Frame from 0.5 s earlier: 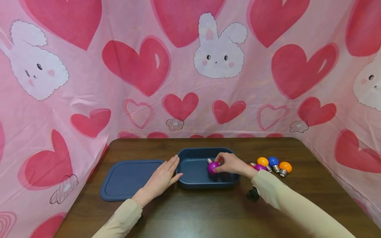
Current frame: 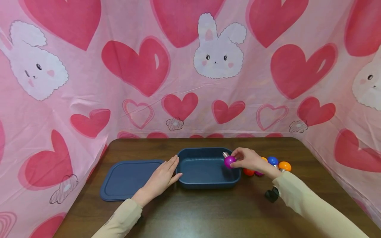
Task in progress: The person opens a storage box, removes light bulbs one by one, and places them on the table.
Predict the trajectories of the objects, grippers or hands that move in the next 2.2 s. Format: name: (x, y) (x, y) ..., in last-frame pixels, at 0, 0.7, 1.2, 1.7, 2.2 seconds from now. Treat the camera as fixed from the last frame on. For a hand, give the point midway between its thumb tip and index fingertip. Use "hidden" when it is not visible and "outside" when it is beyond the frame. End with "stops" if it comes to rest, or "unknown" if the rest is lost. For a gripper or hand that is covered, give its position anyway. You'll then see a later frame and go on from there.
purple light bulb: (229, 161) (259, 165) (273, 172) (274, 181) hidden
right hand: (232, 164) (263, 167) (278, 174) (279, 183) unknown

